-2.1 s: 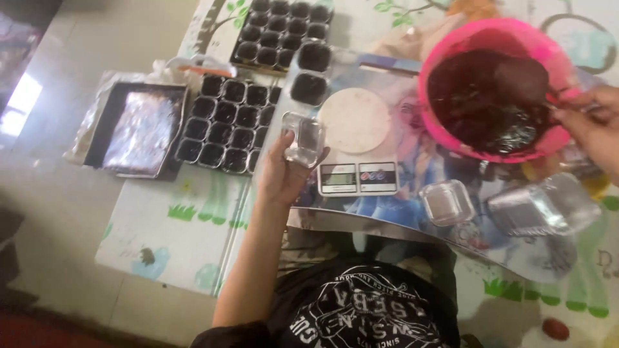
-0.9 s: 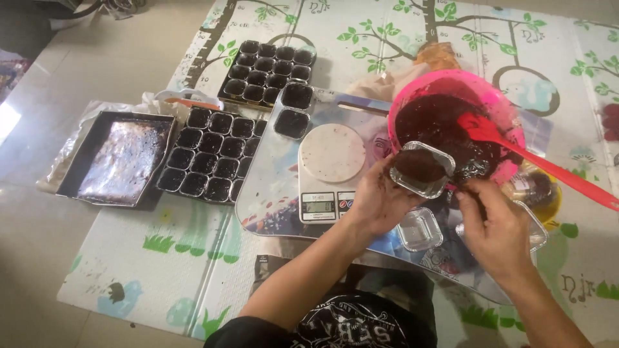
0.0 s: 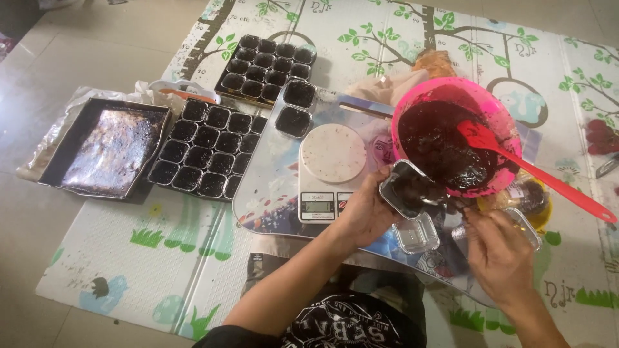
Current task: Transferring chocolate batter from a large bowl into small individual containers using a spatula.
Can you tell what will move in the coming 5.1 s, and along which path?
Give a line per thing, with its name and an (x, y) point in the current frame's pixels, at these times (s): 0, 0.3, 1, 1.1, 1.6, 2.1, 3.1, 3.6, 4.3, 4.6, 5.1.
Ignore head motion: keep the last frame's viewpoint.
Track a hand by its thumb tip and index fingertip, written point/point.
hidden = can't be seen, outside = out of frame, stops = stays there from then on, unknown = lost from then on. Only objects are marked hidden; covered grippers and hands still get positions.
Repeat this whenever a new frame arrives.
metal spoon: (451, 203) (448, 210) (448, 203) (447, 212) (448, 225) (442, 226) (426, 219) (415, 225) (426, 214) (425, 212) (428, 235)
small square foil cup: (408, 189) (396, 195) (405, 204) (403, 204) (404, 209) (403, 214) (394, 210) (392, 209) stops
left hand: (383, 174)/(405, 168) (371, 180)/(398, 180) (386, 187)/(408, 181) (385, 186)/(408, 181) (386, 191)/(403, 186) (392, 231)/(391, 193) (390, 224)/(387, 193) (388, 222)/(387, 191) (373, 202)/(388, 190) (375, 210)/(379, 189) (365, 192)/(387, 188)
right hand: (472, 223)/(468, 211) (476, 231)/(471, 218) (494, 220)/(474, 201) (492, 233)/(470, 213) (505, 255)/(473, 232) (495, 264)/(467, 234) (455, 244)/(438, 221) (443, 252)/(426, 227) (460, 249)/(444, 222) (452, 243)/(440, 217) (466, 263)/(447, 242)

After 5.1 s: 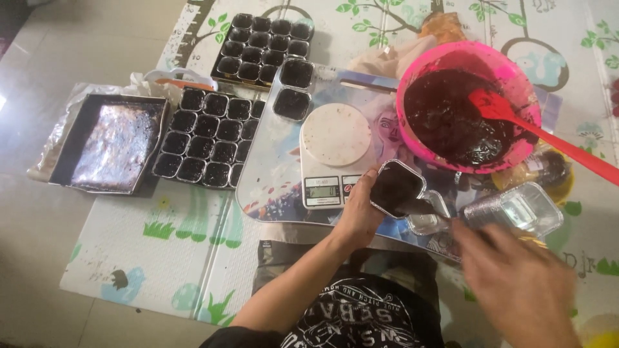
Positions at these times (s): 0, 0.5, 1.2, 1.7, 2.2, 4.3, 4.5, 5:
metal spoon: (439, 216) (433, 192) (425, 209) (426, 192) (424, 207) (524, 161) (503, 151) (457, 141)
small square foil cup: (396, 189) (392, 186) (394, 187) (388, 189) (391, 183) (323, 146) stops
left hand: (369, 174)/(394, 168) (385, 201)/(375, 171) (390, 201)/(382, 170) (363, 173)/(384, 170) (383, 191)/(380, 170) (309, 167)/(293, 128) (316, 172)/(301, 127) (344, 176)/(300, 121)
right hand: (482, 242)/(461, 221) (470, 223)/(455, 198) (472, 232)/(450, 219) (457, 218)/(444, 198) (460, 235)/(443, 205) (528, 185)/(528, 175) (509, 169)/(505, 161) (471, 153)/(469, 155)

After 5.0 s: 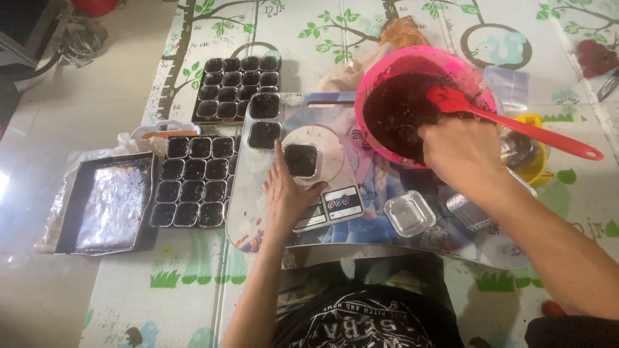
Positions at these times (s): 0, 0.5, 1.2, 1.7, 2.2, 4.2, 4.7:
metal spoon: (422, 137) (421, 146) (395, 181) (391, 184) (387, 189) hidden hidden
small square foil cup: (301, 160) (301, 160) (345, 172) (348, 177) (350, 185) (317, 153) (322, 152)
left hand: (328, 189)/(275, 144) (321, 169)/(268, 143) (364, 196)/(297, 142) (359, 205)/(301, 147) (362, 208)/(298, 152) (287, 185)/(229, 156) (336, 176)/(300, 119)
right hand: (436, 146)/(437, 149) (438, 149)/(433, 144) (421, 201)/(408, 183) (427, 197)/(412, 183) (424, 201)/(407, 188) unknown

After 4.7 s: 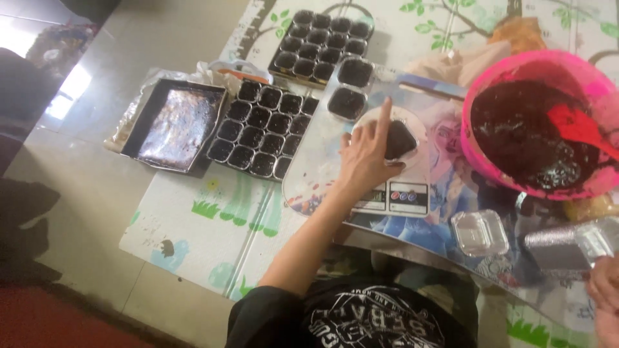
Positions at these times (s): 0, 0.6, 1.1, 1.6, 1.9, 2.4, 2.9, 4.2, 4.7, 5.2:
metal spoon: hidden outside outside outside (602, 130) (552, 155) (562, 150) outside (596, 140) (525, 199)
small square foil cup: (397, 140) (328, 136) (339, 130) stops
small square foil cup: (479, 233) (479, 233) (479, 233) (491, 231) (457, 209) (451, 199) (426, 173) (510, 131) (505, 137) (484, 174)
left hand: (402, 169)/(385, 98) (353, 162)/(304, 112) (490, 217)/(494, 200) (508, 211)/(528, 194) (491, 181)/(501, 170) (471, 169)/(474, 164) (445, 160)/(447, 145) (504, 107)/(522, 117) (490, 113)/(519, 117) (454, 154)/(483, 152)

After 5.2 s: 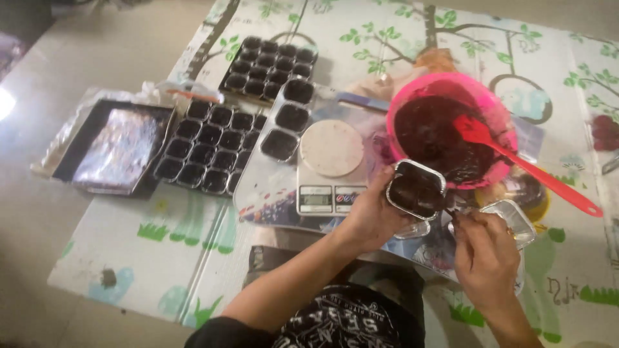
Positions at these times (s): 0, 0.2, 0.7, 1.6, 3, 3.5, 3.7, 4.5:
metal spoon: (447, 210) (445, 216) (439, 228) (442, 224) (408, 210) (390, 207) (386, 211) (389, 198)
small square foil cup: (416, 189) (410, 199) (403, 217) (387, 218) (360, 197) (368, 208) (364, 204) (361, 197)
left hand: (387, 173)/(412, 170) (386, 179)/(406, 173) (395, 227)/(402, 200) (373, 194)/(396, 204) (339, 182)/(360, 176) (345, 190)/(366, 186) (340, 187)/(361, 183) (335, 184)/(352, 175)
right hand: (463, 231)/(461, 220) (465, 236)/(457, 223) (459, 244)/(452, 229) (483, 249)/(463, 233) (441, 224)/(416, 213) (421, 221)/(410, 209) (429, 228)/(410, 208) (403, 205)/(386, 214)

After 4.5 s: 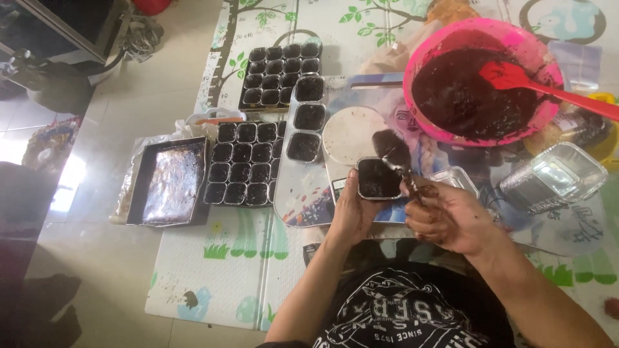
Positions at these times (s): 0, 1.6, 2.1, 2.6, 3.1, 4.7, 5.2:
metal spoon: (405, 174) hidden (532, 188) (423, 189) (417, 204) (535, 109) hidden
small square foil cup: (379, 179) (356, 133) (358, 137) (381, 186) (381, 187) (361, 133) (361, 133)
left hand: (352, 172)/(368, 159) (343, 165)/(310, 134) (375, 151)/(330, 115) (380, 212)/(330, 143) (379, 215)/(338, 141) (363, 173)/(323, 128) (323, 167)/(277, 139)
right hand: (422, 178)/(406, 191) (577, 233)/(581, 247) (545, 210)/(547, 195) (447, 203)/(438, 187) (440, 215)/(430, 203) (551, 140)/(553, 131) unknown

